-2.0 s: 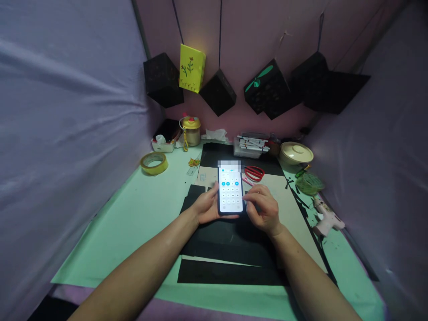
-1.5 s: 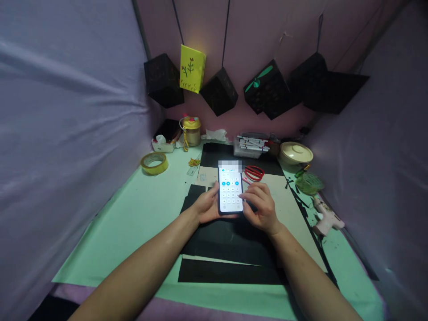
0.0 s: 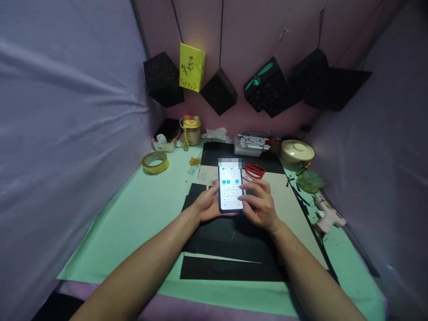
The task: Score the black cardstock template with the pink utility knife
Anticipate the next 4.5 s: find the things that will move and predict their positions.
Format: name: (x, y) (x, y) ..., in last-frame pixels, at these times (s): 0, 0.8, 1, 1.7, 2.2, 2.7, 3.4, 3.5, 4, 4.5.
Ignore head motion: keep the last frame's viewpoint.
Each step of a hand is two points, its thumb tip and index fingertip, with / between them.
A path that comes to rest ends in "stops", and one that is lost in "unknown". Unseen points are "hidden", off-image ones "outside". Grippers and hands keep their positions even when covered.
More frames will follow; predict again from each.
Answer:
right hand: (245, 202)/(238, 201) (242, 198)/(237, 180) (242, 198)/(237, 180) (243, 203)/(236, 179) (243, 202)/(237, 181) (242, 199)/(237, 180) (242, 194)/(237, 181) stops

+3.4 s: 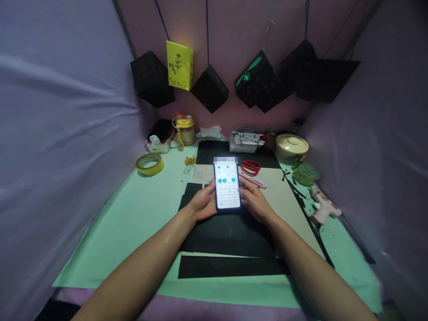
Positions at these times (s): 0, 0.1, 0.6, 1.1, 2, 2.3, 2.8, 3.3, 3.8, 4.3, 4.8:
right hand: (237, 191)/(232, 178) (237, 191)/(233, 179) (238, 188)/(234, 179) (238, 188)/(233, 179) (234, 207)/(233, 176) (234, 206)/(233, 176) (234, 207)/(233, 176) (244, 190)/(244, 171) (244, 196)/(233, 187) (242, 196)/(232, 183) (242, 197)/(231, 188)

